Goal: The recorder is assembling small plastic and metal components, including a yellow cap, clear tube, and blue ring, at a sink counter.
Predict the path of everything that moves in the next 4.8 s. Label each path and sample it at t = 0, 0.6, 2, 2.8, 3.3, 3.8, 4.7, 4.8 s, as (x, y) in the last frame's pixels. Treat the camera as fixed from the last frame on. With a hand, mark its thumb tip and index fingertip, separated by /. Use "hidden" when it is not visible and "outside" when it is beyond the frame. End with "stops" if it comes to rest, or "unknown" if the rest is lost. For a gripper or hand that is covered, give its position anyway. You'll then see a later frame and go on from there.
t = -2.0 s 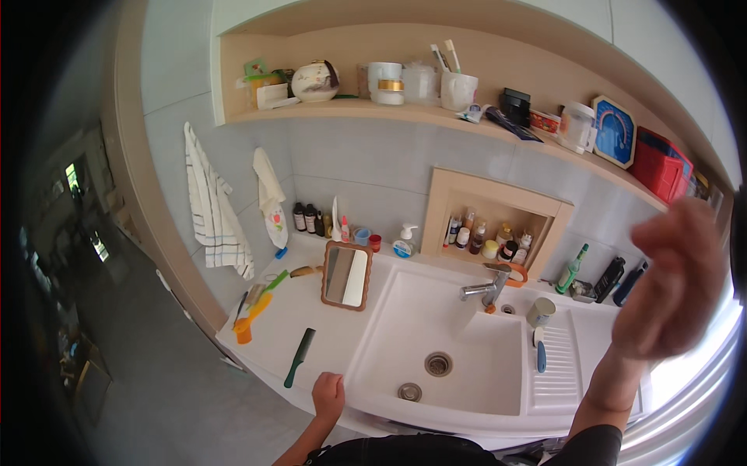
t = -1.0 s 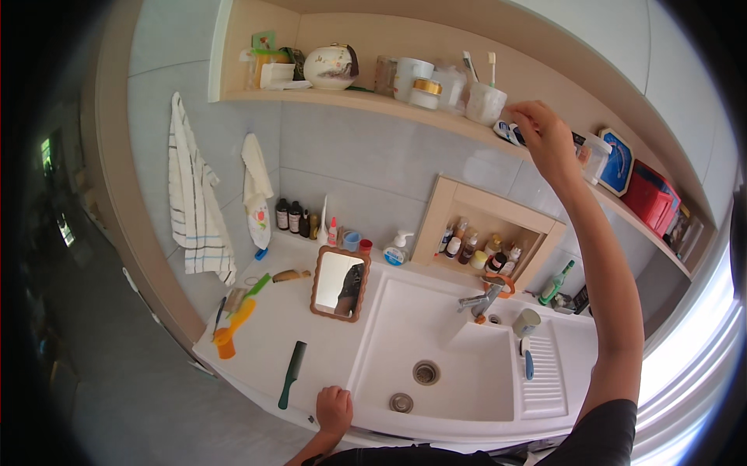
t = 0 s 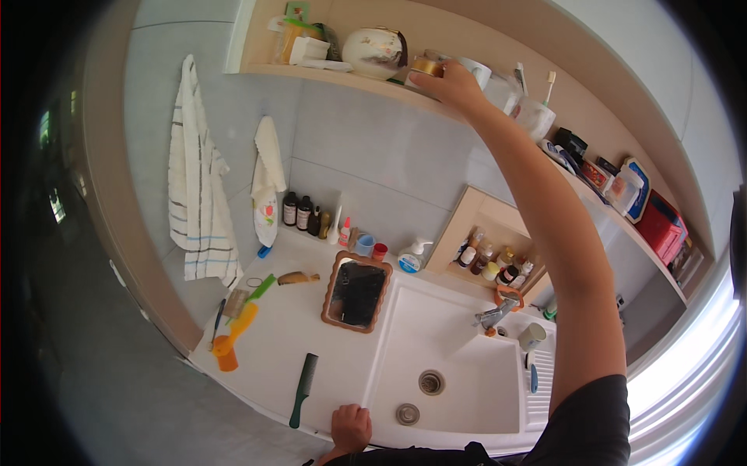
small white jar with gold lid: (425, 73) (408, 73) hidden hidden hidden hidden hidden hidden
white ceramic mug: (474, 73) (464, 83) (486, 373) (479, 391) (478, 401) (482, 398) (499, 405) (522, 404)
left hand: (368, 417)/(366, 414) (366, 417)/(364, 416) (416, 405)/(422, 401) (455, 402)/(453, 401) (449, 408)/(446, 410) (452, 405)/(452, 403) (474, 386)/(477, 383) (484, 381)/(487, 377)
right hand: (408, 78)/(437, 71) (464, 80)/(470, 84) (497, 405)/(488, 407) (472, 424)/(471, 421) (469, 428)/(467, 425) (470, 424)/(468, 420) (499, 430)/(491, 431) (522, 430)/(509, 429)

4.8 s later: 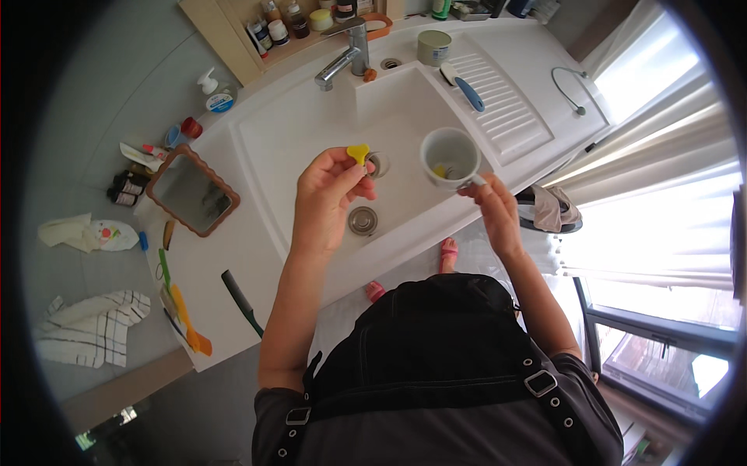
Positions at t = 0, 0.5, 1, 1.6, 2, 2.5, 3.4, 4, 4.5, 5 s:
white ceramic mug: (449, 157) (523, 115) (528, 119) (525, 106) stops
metal hose clamp with yellow key: (362, 157) (471, 123) (504, 119) (513, 112) (504, 113) (494, 110) hidden hidden hidden (473, 147)
clear ribbed tube with blue ring: hidden hidden hidden hidden (512, 0) (496, 2) (539, 52) (495, 75) (460, 104) (559, 81)
left hand: (357, 166)/(361, 154) (465, 126)/(458, 111) (494, 120)/(492, 108) (501, 110)/(504, 109) (491, 113)/(494, 113) (479, 116)/(480, 113) (519, 73)/(502, 68) (480, 101)/(457, 85) (455, 132)/(437, 110) (467, 126)/(466, 130)
right hand: (483, 186)/(465, 190) (539, 134)/(535, 141) (533, 123)/(534, 129) (530, 110)/(528, 119) (519, 51)/(515, 52) (488, 0)/(496, 1) (536, 59)/(519, 49) (491, 88)/(493, 66) (469, 107)/(458, 90) (555, 83)/(562, 73)

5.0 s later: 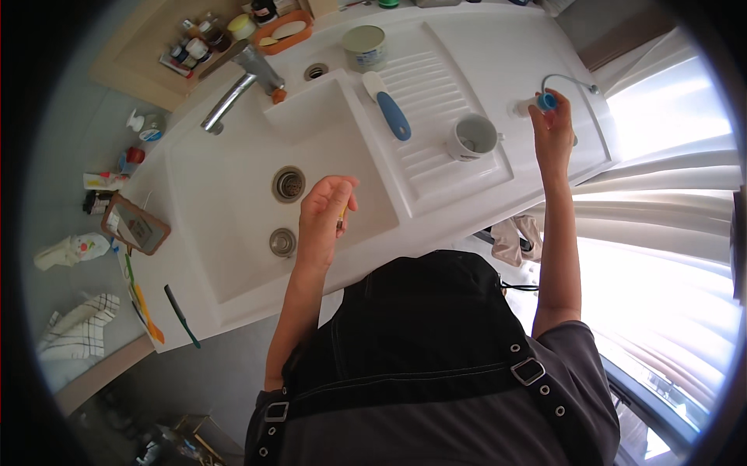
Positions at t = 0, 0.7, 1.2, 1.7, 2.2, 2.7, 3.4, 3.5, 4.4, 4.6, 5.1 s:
metal hose clamp with yellow key: (342, 218) (429, 192) (400, 206) (388, 199) (433, 159) (462, 135) hidden hidden (465, 145) stops
metal hose clamp with yellow key: hidden hidden hidden (470, 132) (489, 129) (498, 135) (501, 144) (499, 151) (487, 168) (476, 173) (460, 191)
clear ribbed tube with blue ring: (537, 106) (539, 122) stops
left hand: (347, 184)/(356, 183) (438, 169)/(437, 172) (400, 185)/(406, 187) (388, 177)/(395, 183) (441, 152)/(444, 151) (470, 138)/(477, 122) (490, 146)/(497, 134) (494, 155)/(501, 138) (478, 173)/(474, 165) (467, 176)/(464, 173) (453, 192)/(448, 198)
right hand: (532, 106)/(548, 93) (489, 144)/(477, 143) (493, 156)/(487, 155) (502, 135)/(489, 133) (506, 153)/(498, 134) (509, 151)/(501, 144) (519, 148)/(502, 144) (515, 150)/(499, 148) (492, 173)/(480, 167) (482, 177)/(471, 174) (473, 188)/(470, 212)

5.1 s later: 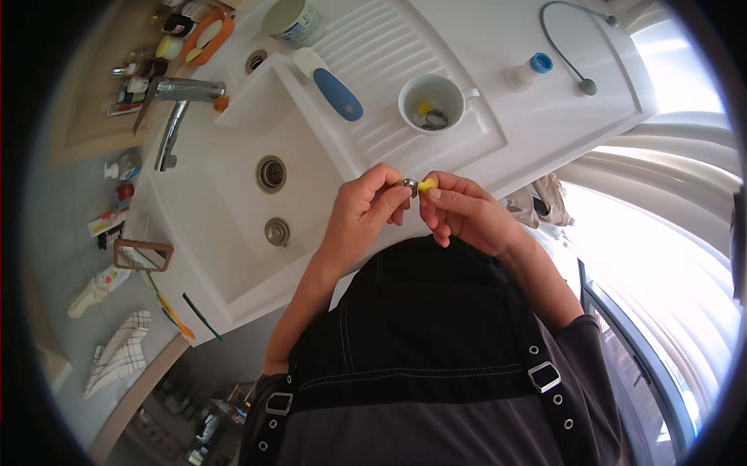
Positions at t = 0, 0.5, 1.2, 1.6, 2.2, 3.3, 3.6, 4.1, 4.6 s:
metal hose clamp with yellow key: (416, 186) (416, 181) (411, 175) (407, 184) (394, 202) (335, 228) (338, 226) (344, 244) (346, 248)
left hand: (407, 188)/(403, 195) (402, 180)/(400, 188) (396, 174)/(398, 182) (395, 182)/(397, 191) (378, 205)/(383, 209) (320, 227)/(330, 233) (316, 236)/(327, 226) (324, 245)/(332, 234) (334, 258)/(335, 250)
right hand: (434, 180)/(431, 212) (432, 176)/(430, 198) (418, 186)/(425, 186) (417, 189)/(417, 204) (402, 216)/(412, 207) (346, 246)/(357, 232) (342, 247)/(345, 238) (351, 260)/(348, 261) (360, 255)/(356, 258)

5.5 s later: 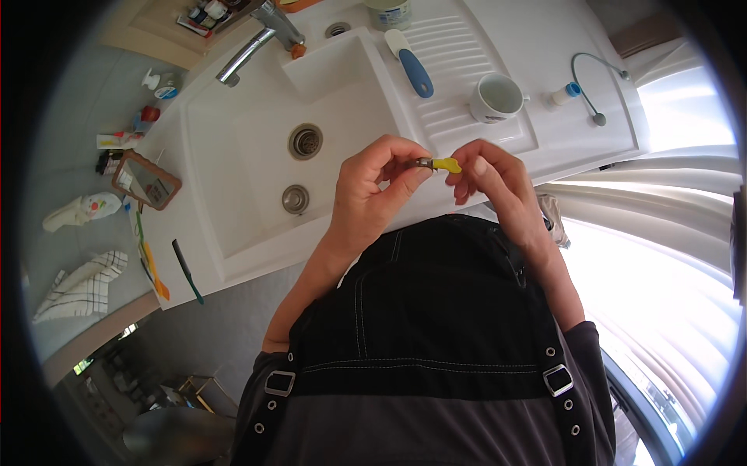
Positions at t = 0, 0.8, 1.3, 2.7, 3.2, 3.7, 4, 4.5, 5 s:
left hand: (425, 174)/(426, 158) (423, 173)/(424, 158) (428, 173)/(427, 156) (428, 180)/(420, 168) (419, 174)/(419, 163) (416, 165)/(419, 186) (411, 157)/(409, 184) (392, 153)/(400, 181) (409, 170)/(411, 170)
right hand: (461, 166)/(457, 165) (447, 167)/(442, 149) (455, 165)/(455, 153) (463, 170)/(457, 151) (452, 164)/(443, 163) (437, 170)/(435, 158) (429, 174)/(432, 164) (452, 169)/(446, 152) (442, 184)/(439, 158)

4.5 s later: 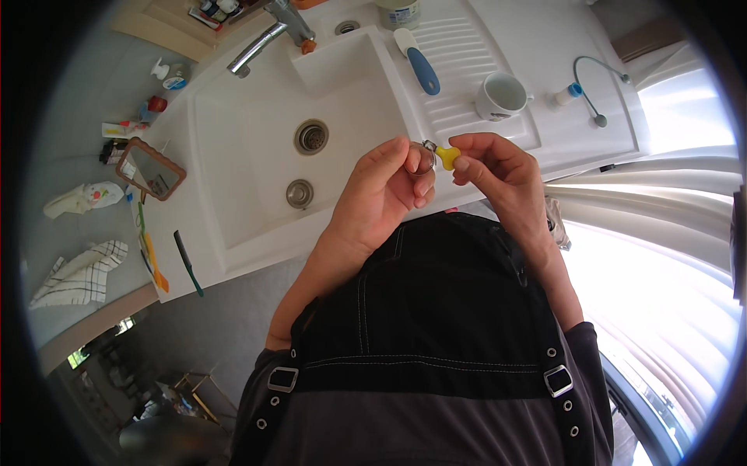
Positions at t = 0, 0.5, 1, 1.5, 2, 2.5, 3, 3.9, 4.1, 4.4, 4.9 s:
metal hose clamp with yellow key: (435, 153) (430, 159) (426, 152) (426, 145) (428, 137) (428, 139) (420, 141) (424, 146) (420, 145) (419, 148) (437, 149)
left hand: (403, 140)/(410, 168) (419, 158)/(421, 158) (414, 153)/(421, 150) (412, 143)/(420, 138) (417, 137)/(424, 129) (415, 140)/(424, 131) (405, 139)/(417, 130) (403, 139)/(419, 134) (399, 138)/(415, 134) (397, 136)/(414, 137) (415, 152)/(427, 147)
right hand: (460, 159)/(453, 144) (450, 173)/(447, 148) (449, 169)/(455, 150) (455, 153)/(453, 150) (442, 151)/(453, 143) (450, 148)/(457, 146) (438, 150)/(441, 149) (432, 158)/(443, 154) (431, 157)/(440, 147) (438, 157)/(431, 155) (450, 153)/(452, 132)

